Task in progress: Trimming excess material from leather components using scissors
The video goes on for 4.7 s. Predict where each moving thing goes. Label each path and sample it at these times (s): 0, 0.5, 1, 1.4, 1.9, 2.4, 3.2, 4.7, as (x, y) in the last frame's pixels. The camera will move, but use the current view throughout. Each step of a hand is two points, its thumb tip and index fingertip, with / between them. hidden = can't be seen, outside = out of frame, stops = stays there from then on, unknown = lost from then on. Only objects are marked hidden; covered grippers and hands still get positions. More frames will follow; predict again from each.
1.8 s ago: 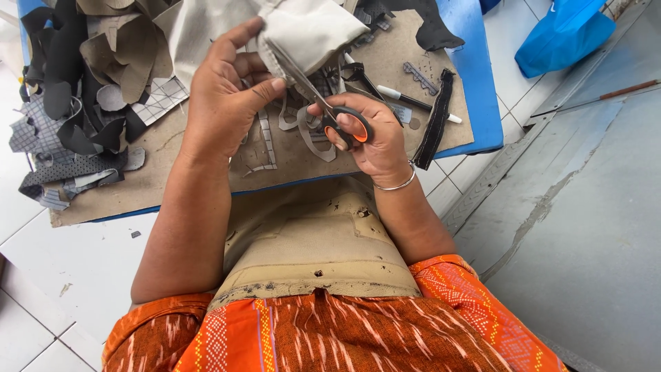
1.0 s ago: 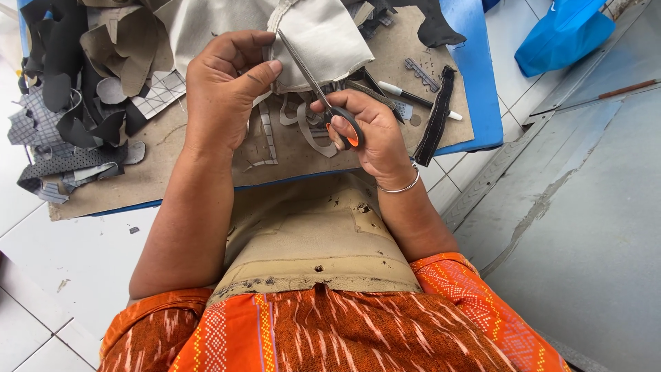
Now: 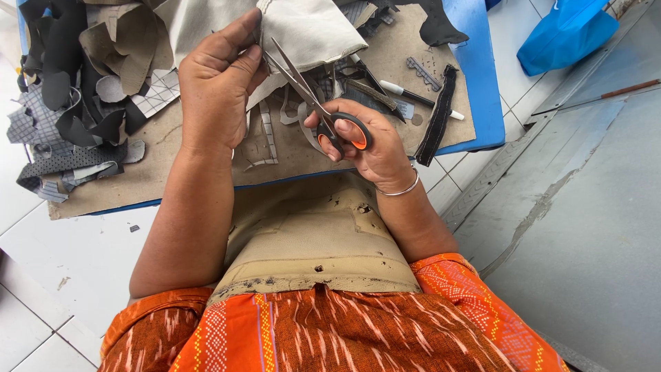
orange and black scissors: (317, 106) (322, 105) (313, 106) (308, 110) (318, 96) (322, 100) (322, 108) (317, 91)
stitched off-white leather piece: (308, 31) (311, 34) (305, 32) (302, 32) (326, 42) (316, 39) (308, 44) (310, 39)
left hand: (258, 49)/(254, 15) (263, 57)/(254, 16) (264, 54)/(238, 7) (262, 55)/(228, 6) (288, 75)/(254, 13) (285, 75)/(257, 15) (261, 46)/(256, 50) (279, 59)/(277, 40)
right hand: (337, 124)/(311, 123) (342, 121)/(316, 120) (328, 120)/(308, 112) (317, 125)/(303, 112) (325, 111)/(309, 106) (342, 108)/(319, 113) (342, 115)/(317, 119) (339, 98)/(303, 109)

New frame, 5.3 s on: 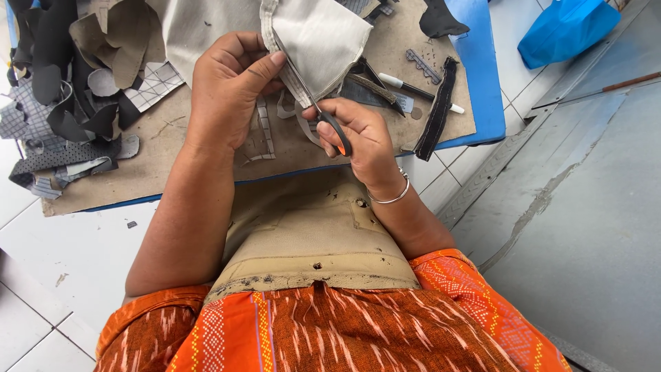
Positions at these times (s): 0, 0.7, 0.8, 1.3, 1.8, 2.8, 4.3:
orange and black scissors: (315, 106) (319, 106) (319, 105) (316, 105) (319, 105) (309, 102) (319, 89)
left hand: (281, 54)/(275, 46) (282, 60)/(274, 41) (281, 60)/(274, 35) (265, 55)/(268, 28) (259, 37)/(255, 39) (267, 46)/(260, 18) (266, 51)/(264, 18)
right hand: (319, 123)/(308, 118) (324, 124)/(310, 117) (325, 123)/(311, 117) (321, 124)/(308, 119) (337, 115)/(316, 116) (334, 107)/(297, 115) (343, 97)/(314, 105)

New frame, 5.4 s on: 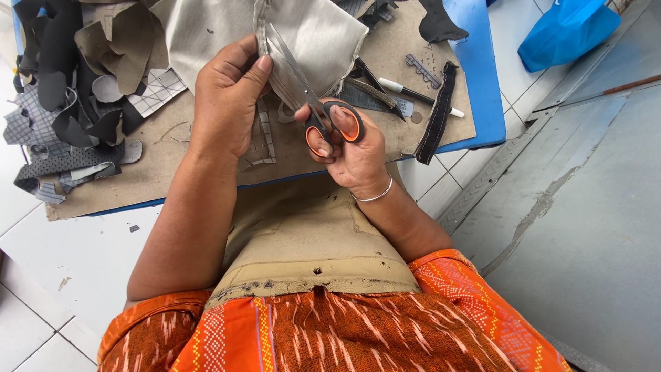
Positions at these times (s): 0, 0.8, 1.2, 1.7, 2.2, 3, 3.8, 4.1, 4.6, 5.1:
orange and black scissors: (313, 101) (308, 103) (313, 102) (327, 89) (309, 107) (308, 110) (306, 97) (303, 101) (320, 103) (308, 111)
stitched off-white leather piece: (312, 43) (307, 42) (310, 53) (311, 51) (292, 44) (304, 43) (313, 45) (313, 48) (313, 52) (306, 64)
left hand: (270, 60)/(272, 36) (274, 63)/(276, 44) (262, 57)/(261, 35) (285, 78)/(263, 30) (250, 57)/(233, 8) (241, 39)/(233, 11) (264, 55)/(252, 17) (263, 51)/(251, 19) (256, 59)/(236, 23) (251, 50)/(242, 20)
right hand: (335, 110)/(303, 117) (325, 109)/(302, 113) (322, 113)/(309, 107) (334, 99)/(316, 96) (318, 125)/(300, 119) (304, 129)/(309, 101) (312, 125)/(313, 95) (308, 130)/(307, 102) (344, 107)/(322, 112) (305, 139)/(309, 99)

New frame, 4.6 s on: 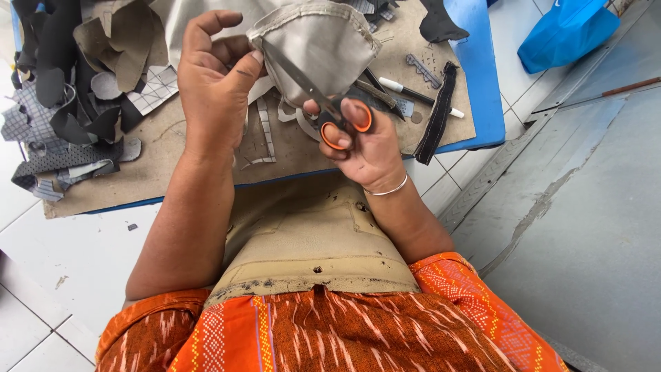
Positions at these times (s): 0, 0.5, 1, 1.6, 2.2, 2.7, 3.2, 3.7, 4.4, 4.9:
orange and black scissors: (321, 100) (309, 108) (306, 90) (303, 91) (315, 103) (309, 107) (312, 104) (355, 61) hidden hidden
stitched off-white leather piece: (315, 50) (307, 62) (310, 59) (303, 62) (308, 75) (302, 72) (303, 76) (282, 56) (277, 58) (280, 76)
left hand: (257, 55)/(237, 19) (252, 47)/(243, 16) (260, 54)/(233, 5) (258, 56)/(247, 28) (267, 53)/(250, 30) (257, 45)/(242, 35) (260, 49)/(250, 39) (221, 26)/(206, 5) (251, 20)/(240, 8) (260, 30)/(252, 21)
right hand: (345, 105)/(323, 109) (306, 137)/(310, 96) (313, 120)/(312, 79) (312, 119)/(311, 87) (320, 122)/(313, 99) (310, 135)/(311, 106) (309, 133)/(312, 104) (354, 85)/(360, 61) (269, 37)/(271, 9) outside/(275, 14)

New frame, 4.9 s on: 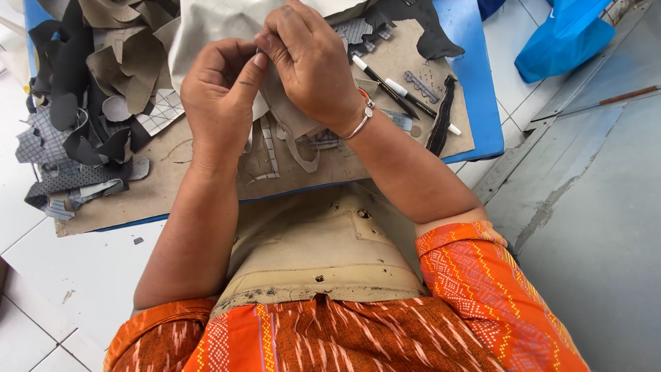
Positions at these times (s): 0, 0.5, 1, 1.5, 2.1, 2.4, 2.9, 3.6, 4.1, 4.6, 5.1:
stitched off-white leather piece: (281, 98) (326, 108) (294, 71) (290, 69) (305, 92) (309, 99) (291, 79) (301, 82) (298, 79) (301, 85) (307, 88)
left hand: (261, 56)/(253, 48) (292, 86)/(292, 77) (259, 46)/(245, 19) (271, 63)/(255, 37) (267, 75)/(276, 82) (275, 82)/(279, 89) (255, 62)/(256, 59) (283, 90)/(277, 69) (281, 89)/(282, 70) (277, 85)/(282, 72) (285, 87)/(288, 77)
right hand: (263, 29)/(276, 42) outside/(334, 8) (286, 32)/(286, 22) (312, 43)/(314, 25) (322, 64)/(320, 26) (319, 63)/(312, 36) (316, 73)/(315, 47) (299, 83)/(294, 55) (297, 79)/(289, 74) (295, 79)/(294, 80) (297, 81)/(302, 84)

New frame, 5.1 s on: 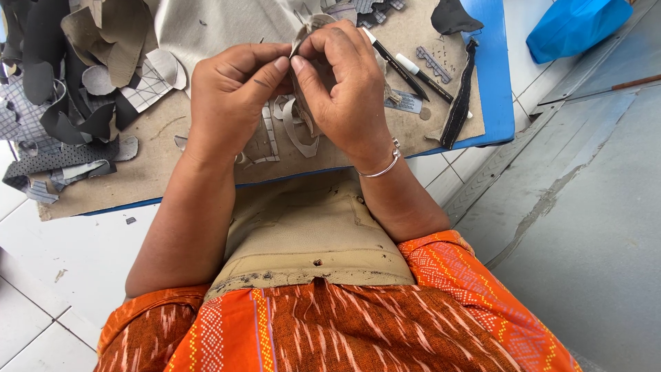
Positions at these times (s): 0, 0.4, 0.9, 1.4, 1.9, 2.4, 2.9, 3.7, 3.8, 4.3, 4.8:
orange and black scissors: (338, 104) (338, 104) (338, 104) (338, 104) (338, 104) (338, 104) (338, 104) (334, 76) (332, 74) (332, 67) (359, 53)
stitched off-white leather piece: (312, 64) (313, 61) (313, 62) (302, 65) (301, 38) (283, 15) (236, 20) (271, 19) (284, 20) (271, 26) (263, 22)
left hand: (287, 62)/(290, 51) (291, 65)/(286, 57) (282, 59)/(283, 57) (287, 65)/(287, 65) (261, 41)/(241, 24) (277, 48)/(259, 32) (191, 6)/(182, 10) (261, 41)/(231, 26) (266, 42)/(250, 18) (256, 63)/outside (265, 42)/outside
right hand: (301, 56)/(307, 59) (308, 60)/(315, 69) (301, 58)/(306, 64) (306, 62)/(315, 70) (328, 36)/outside (321, 37)/outside (305, 96)/(329, 82) (336, 102)/(342, 76) (317, 117)/(341, 75) (331, 93)/(342, 62) (368, 91)/(351, 50)

